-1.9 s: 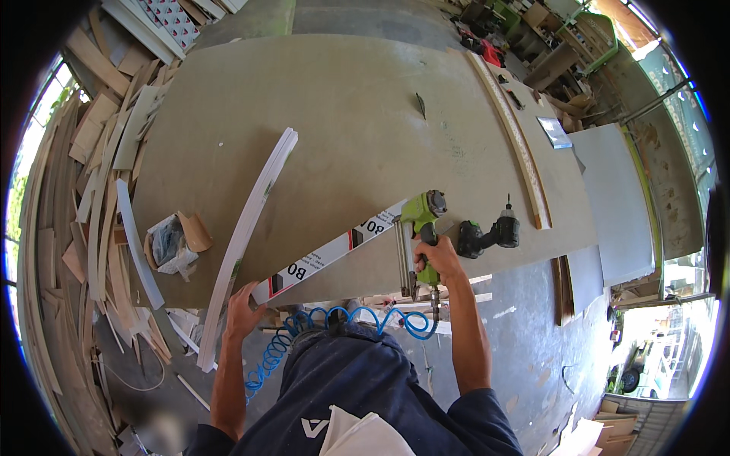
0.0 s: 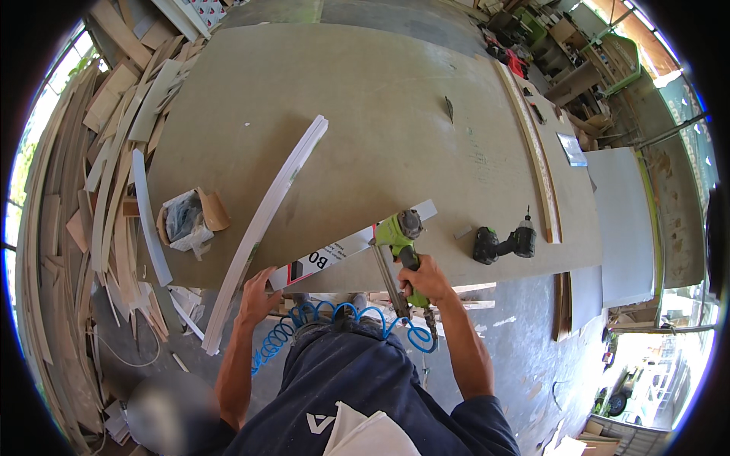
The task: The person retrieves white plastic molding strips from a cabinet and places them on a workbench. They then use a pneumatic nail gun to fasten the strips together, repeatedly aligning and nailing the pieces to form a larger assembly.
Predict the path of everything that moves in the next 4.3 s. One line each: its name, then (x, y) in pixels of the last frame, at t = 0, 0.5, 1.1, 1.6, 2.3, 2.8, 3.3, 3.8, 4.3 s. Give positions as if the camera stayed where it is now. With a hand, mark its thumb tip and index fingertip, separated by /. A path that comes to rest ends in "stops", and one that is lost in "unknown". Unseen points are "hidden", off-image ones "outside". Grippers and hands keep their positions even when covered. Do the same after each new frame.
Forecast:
green pneumatic nail gun: (400, 255) (359, 269) (361, 269) (450, 265) (442, 250) (438, 252) (439, 253) (431, 253) (431, 253)
short white molding with black and red print: (354, 243) (339, 249) (339, 248) (368, 250) (340, 214) (216, 151) (220, 126) (217, 131) (217, 131)
long white molding strips with green print: (259, 223) (259, 223) (259, 223) (259, 223) (259, 223) (259, 223) (259, 223) (259, 223) (288, 251)
blue coiled air hose: (333, 312) (321, 311) (322, 310) (340, 307) (328, 300) (299, 305) (294, 314) (279, 314) (279, 314)
left hand: (279, 293)/(274, 268) (281, 292)/(274, 268) (284, 291)/(276, 267) (323, 287)/(314, 271) (314, 268)/(304, 261) (207, 207)/(198, 193) (206, 160)/(200, 148) (211, 170)/(204, 166) (264, 319)/(243, 313)
right hand: (400, 274)/(396, 264) (369, 292)/(364, 278) (370, 291)/(367, 279) (450, 269)/(449, 260) (439, 254)/(434, 251) (433, 259)/(434, 263) (424, 281)/(446, 283) (309, 242)/(304, 217) (295, 250)/(289, 244)

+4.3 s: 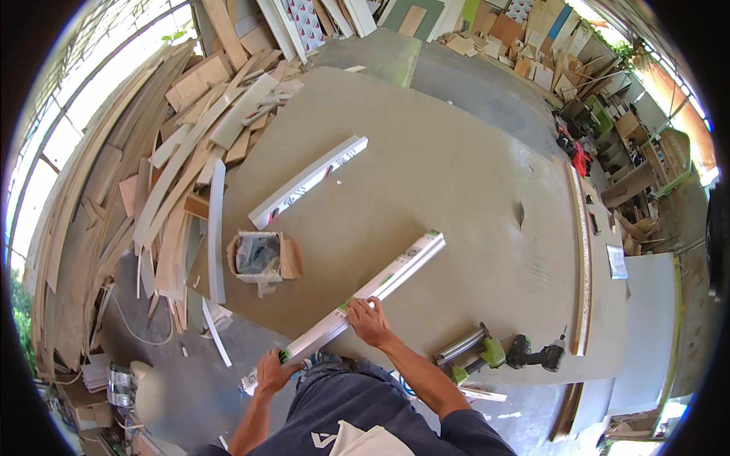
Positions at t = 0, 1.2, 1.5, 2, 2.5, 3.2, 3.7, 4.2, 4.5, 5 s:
long white molding strips with green print: (346, 316) (385, 326) (385, 325) (376, 323) (372, 321) (379, 315) stops
left hand: (303, 367)/(283, 354) (276, 355)/(265, 331) (273, 371)/(258, 344) (269, 358)/(255, 345) (250, 349)/(238, 339) (251, 333)/(240, 323) (249, 336)/(244, 324) (241, 330)/(238, 322) stops
right hand: (353, 317)/(349, 310) (438, 333)/(446, 311) (479, 315)/(494, 288) (470, 307)/(485, 285) (473, 298)/(486, 285) (484, 295)/(492, 294) stops

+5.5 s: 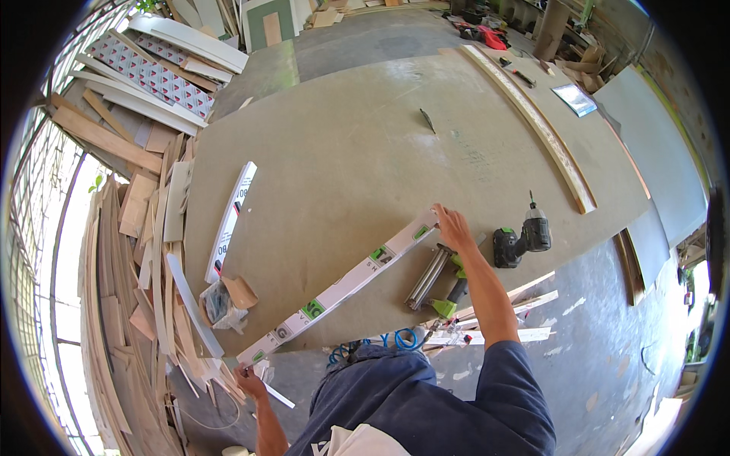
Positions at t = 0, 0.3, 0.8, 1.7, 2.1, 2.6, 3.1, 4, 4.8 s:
long white molding strips with green print: (338, 292) (336, 298) (334, 301) (334, 303) (333, 303) (333, 304) (334, 304) (336, 299) (376, 274)
left hand: (250, 367)/(244, 363) (248, 366)/(241, 362) (254, 367)/(247, 364) (254, 367)/(248, 364) (254, 367)/(249, 364) (253, 368)/(247, 366) (253, 369)/(247, 367) (248, 360)/(236, 352) (428, 241)/(436, 226)
right hand: (440, 223)/(438, 212) (445, 234)/(442, 225) (453, 234)/(448, 226) (457, 233)/(450, 225) (454, 234)/(449, 227) (453, 235)/(448, 227) (451, 235)/(446, 227) (439, 230)/(448, 221) (434, 235)/(444, 224)

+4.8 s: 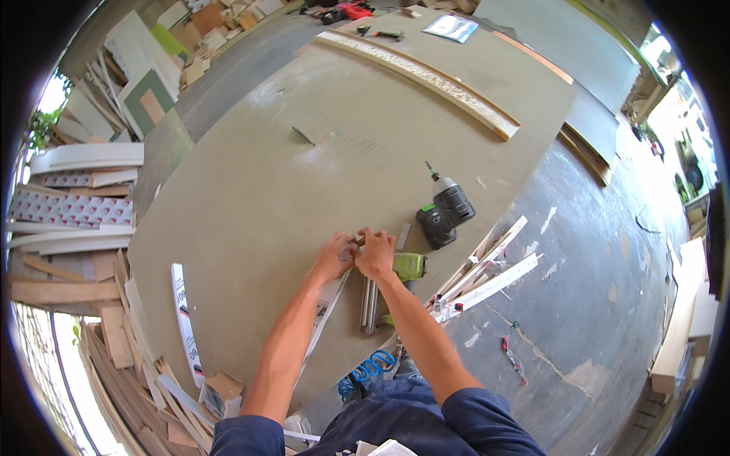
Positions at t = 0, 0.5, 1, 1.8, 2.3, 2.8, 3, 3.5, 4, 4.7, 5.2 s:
green pneumatic nail gun: (390, 283) (390, 283) (394, 282) (380, 248) (371, 250) (371, 249) (372, 249) (372, 251) (365, 253) (401, 280) (361, 281)
long white molding strips with green print: (322, 316) (320, 321) (322, 319) (338, 296) (341, 296) (343, 293) (344, 293) (345, 292) (340, 288) (301, 350) (301, 352)
left hand: (354, 259)/(354, 240) (355, 260)/(354, 242) (355, 259)/(354, 242) (361, 258)/(360, 239) (364, 257)/(363, 239) (365, 258)/(366, 238) (364, 258)/(368, 237) (369, 252)/(368, 235) (366, 255)/(365, 234) (338, 310)/(322, 296) (340, 307)/(328, 297)
right hand: (357, 250)/(361, 233) (398, 277)/(409, 260) (392, 302)/(413, 292) (378, 267)/(380, 265) (372, 264)/(375, 265) (372, 264)/(376, 265) (373, 263)/(377, 266) (372, 264)/(376, 268) (370, 266)/(375, 272) (403, 292)/(403, 289) (367, 295)/(365, 289)

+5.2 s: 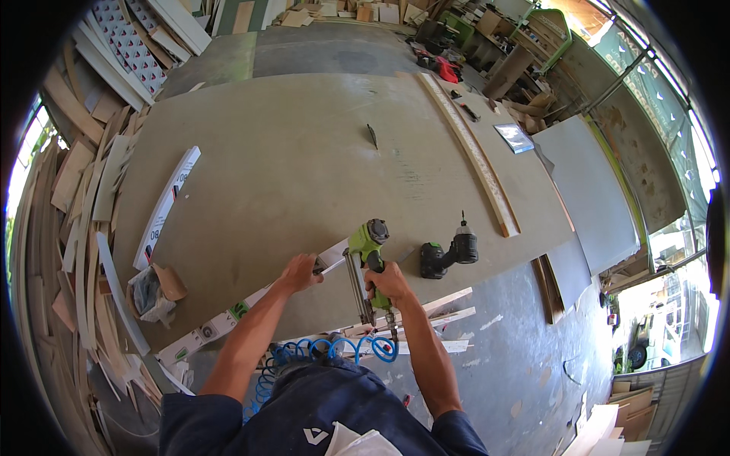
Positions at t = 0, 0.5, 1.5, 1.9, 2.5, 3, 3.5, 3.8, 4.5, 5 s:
green pneumatic nail gun: (367, 262) (361, 263) (359, 266) (370, 272) (347, 270) (347, 270) (348, 272) (347, 274) (352, 282) (343, 282)
long white molding strips with green print: (260, 298) (259, 298) (259, 296) (257, 298) (267, 291) (267, 292) (267, 294) (267, 294) (279, 290) (299, 283)
blue coiled air hose: (331, 347) (330, 346) (328, 347) (324, 345) (313, 344) (313, 343) (313, 343) (310, 344) (297, 345) (300, 345)
left hand: (320, 278)/(313, 266) (320, 278)/(313, 264) (321, 277)/(314, 265) (298, 290)/(293, 272) (306, 287)/(299, 273) (307, 288)/(299, 274) (307, 288)/(299, 274) (308, 288)/(300, 273) (279, 305)/(273, 289) (300, 297)/(295, 280)
right hand: (366, 275)/(365, 271) (360, 276)/(360, 275) (360, 278)/(359, 276) (367, 284)/(365, 279) (347, 285)/(345, 279) (349, 287)/(348, 283) (350, 289)/(348, 284) (348, 291)/(346, 285) (352, 300)/(348, 290) (343, 299)/(343, 296)

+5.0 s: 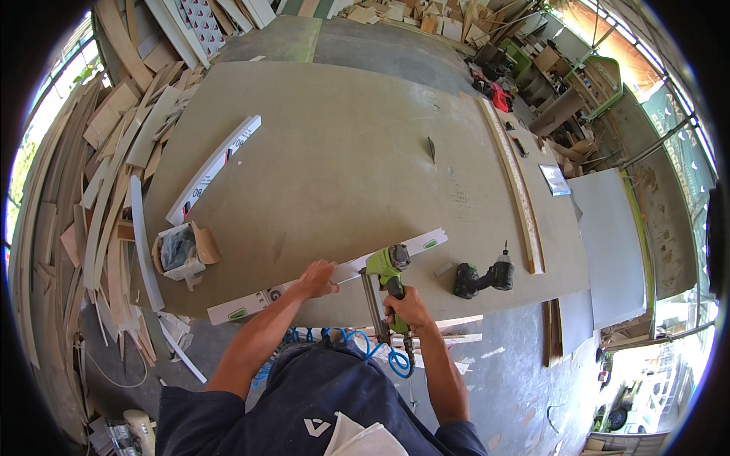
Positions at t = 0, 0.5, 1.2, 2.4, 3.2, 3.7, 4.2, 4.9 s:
green pneumatic nail gun: (387, 283) (386, 282) (382, 284) (385, 283) (382, 282) (381, 282) (387, 288) (367, 282)
blue coiled air hose: (331, 335) (331, 336) (330, 337) (327, 335) (327, 334) (326, 334) (310, 335) (316, 334)
left hand: (336, 288)/(333, 271) (336, 288)/(332, 272) (336, 287)/(332, 273) (321, 292)/(318, 271) (322, 293)/(317, 273) (323, 293)/(318, 273) (287, 307)/(283, 284) (312, 291)/(306, 273)
right hand: (384, 299)/(383, 297) (384, 300)/(382, 294) (380, 303)/(378, 295) (383, 300)/(379, 292) (382, 300)/(380, 295) (380, 300)/(378, 293) (383, 305)/(380, 296) (368, 301)/(365, 293)

